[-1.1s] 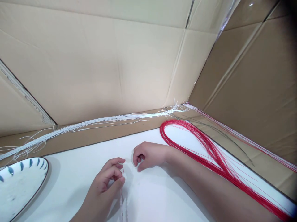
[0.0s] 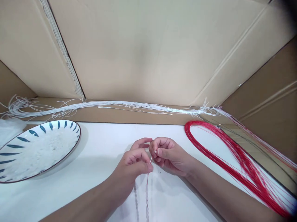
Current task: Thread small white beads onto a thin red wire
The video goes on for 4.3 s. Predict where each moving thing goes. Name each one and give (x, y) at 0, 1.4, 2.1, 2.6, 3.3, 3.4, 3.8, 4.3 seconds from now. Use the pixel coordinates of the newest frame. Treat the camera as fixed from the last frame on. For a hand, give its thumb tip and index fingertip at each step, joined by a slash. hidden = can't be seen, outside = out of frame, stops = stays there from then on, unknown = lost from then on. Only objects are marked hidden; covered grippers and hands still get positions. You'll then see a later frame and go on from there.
thin red wire strung with white beads: (147, 190) (148, 194) (146, 195) (148, 198) stops
small white bead: (156, 152) (154, 154) (151, 154) (153, 157) stops
right hand: (156, 151)/(155, 153) (154, 152)/(155, 156) (150, 154)/(152, 156) (154, 155)/(154, 157) stops

